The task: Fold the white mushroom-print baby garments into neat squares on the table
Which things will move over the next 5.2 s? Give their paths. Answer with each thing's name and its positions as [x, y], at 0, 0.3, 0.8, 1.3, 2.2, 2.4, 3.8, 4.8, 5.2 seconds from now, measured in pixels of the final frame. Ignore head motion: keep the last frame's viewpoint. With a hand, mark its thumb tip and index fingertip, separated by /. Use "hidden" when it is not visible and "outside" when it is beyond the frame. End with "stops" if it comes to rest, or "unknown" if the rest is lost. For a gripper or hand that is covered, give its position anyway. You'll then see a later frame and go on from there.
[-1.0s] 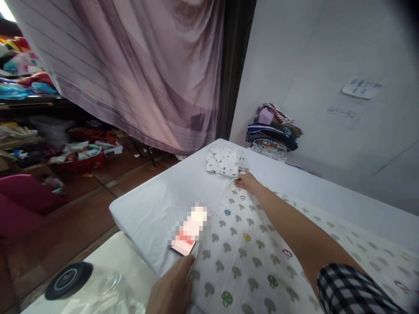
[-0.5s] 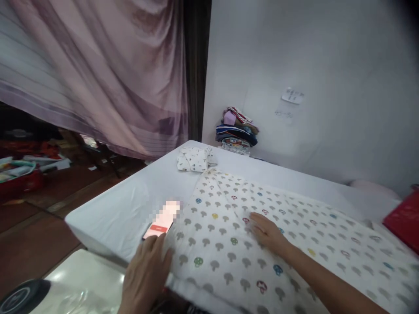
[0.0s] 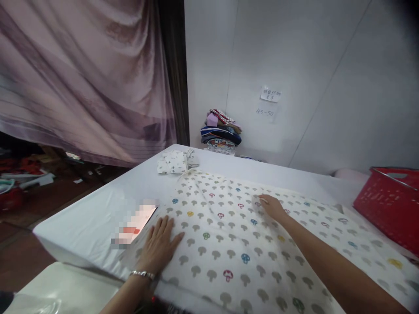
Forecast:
white mushroom-print baby garment: [265, 244] [262, 232] [259, 227] [255, 227] [257, 229] [257, 229] [255, 226] [254, 218] [253, 217]
left hand: [179, 236]/[171, 221] [177, 239]/[170, 221] [177, 239]/[170, 222] [212, 185]/[213, 184] [218, 174]/[219, 174] [218, 175]/[218, 175] [219, 168]/[217, 168] [236, 197]/[234, 188] [234, 197]/[233, 188]
right hand: [262, 200]/[258, 198] [258, 189]/[257, 190] [262, 182]/[261, 184] [259, 183]/[261, 187] [260, 182]/[261, 185] [260, 183]/[262, 184] [267, 180]/[269, 181] [314, 202]/[312, 198] unknown

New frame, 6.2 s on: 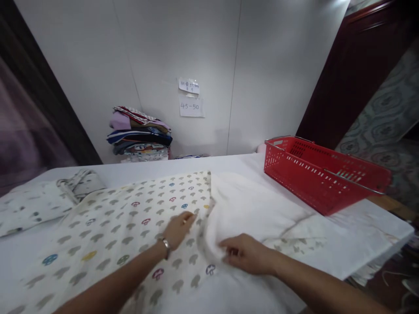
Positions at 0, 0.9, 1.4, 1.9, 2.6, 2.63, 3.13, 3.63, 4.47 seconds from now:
white mushroom-print baby garment: [180, 222] [171, 241] [166, 242] [165, 243] [165, 248] [166, 249] [165, 250] [166, 249] [198, 224]
left hand: [193, 215]/[193, 218] [217, 248]/[216, 238] [216, 264]/[214, 256] [215, 265]/[213, 258] [218, 255]/[216, 253] [218, 256]/[216, 254] [218, 258]/[216, 260] [221, 256]/[215, 260] [207, 260]/[208, 241]
right hand: [229, 257]/[224, 254] [257, 235]/[254, 236] [252, 219]/[249, 215] [247, 199]/[250, 198] [228, 265]/[222, 267] [227, 266]/[221, 268] [231, 273]/[216, 265] [223, 289]/[214, 261] [289, 157]/[288, 159]

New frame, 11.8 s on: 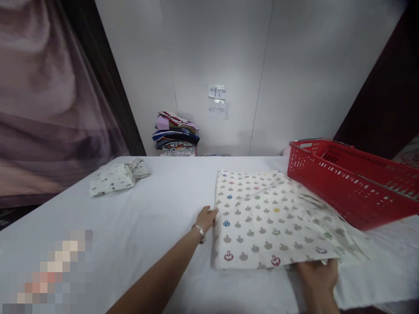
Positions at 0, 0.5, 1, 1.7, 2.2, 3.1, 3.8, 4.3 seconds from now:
white mushroom-print baby garment: [272, 218] [259, 213] [177, 216] [181, 218] [191, 211] [181, 212] [190, 215] [192, 222]

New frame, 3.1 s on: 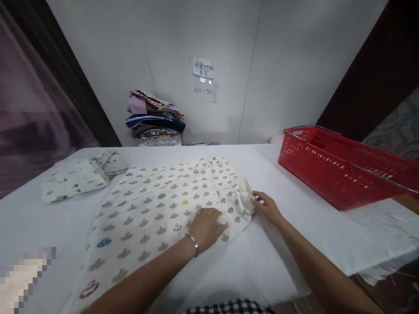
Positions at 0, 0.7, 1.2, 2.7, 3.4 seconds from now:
white mushroom-print baby garment: [172, 214] [183, 216] [186, 224] [192, 212] [188, 211]
left hand: [225, 226]/[222, 218] [247, 235]/[246, 237] [258, 271]/[257, 268] [229, 168]/[228, 166] [230, 173]/[229, 172]
right hand: [254, 200]/[253, 193] [277, 199]/[272, 202] unknown

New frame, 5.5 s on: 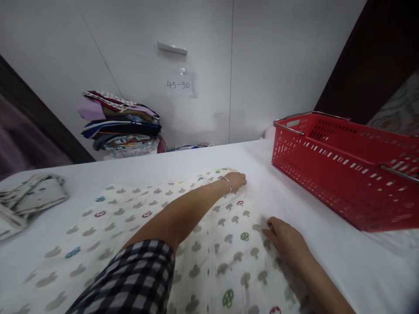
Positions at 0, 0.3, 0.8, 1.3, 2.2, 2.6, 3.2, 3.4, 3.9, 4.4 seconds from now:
white mushroom-print baby garment: [170, 244] [170, 246] [173, 243] [165, 242] [162, 252] [162, 254] [168, 250] [173, 248] [177, 247] [179, 248]
left hand: [240, 186]/[244, 187] [238, 187]/[242, 188] [244, 184]/[249, 183] [238, 185]/[235, 177] [202, 179]/[199, 176] [188, 185]/[189, 181] [182, 180]/[185, 182] [183, 184]/[185, 181] [183, 178]/[184, 176] [170, 183]/[171, 182]
right hand: [268, 230]/[269, 231] [270, 228]/[272, 233] [274, 227]/[276, 233] [244, 244]/[244, 220] [247, 238]/[250, 216] [247, 236]/[250, 215] [235, 202]/[234, 194] [207, 176]/[206, 176] [202, 174]/[204, 175] [203, 172]/[205, 173]

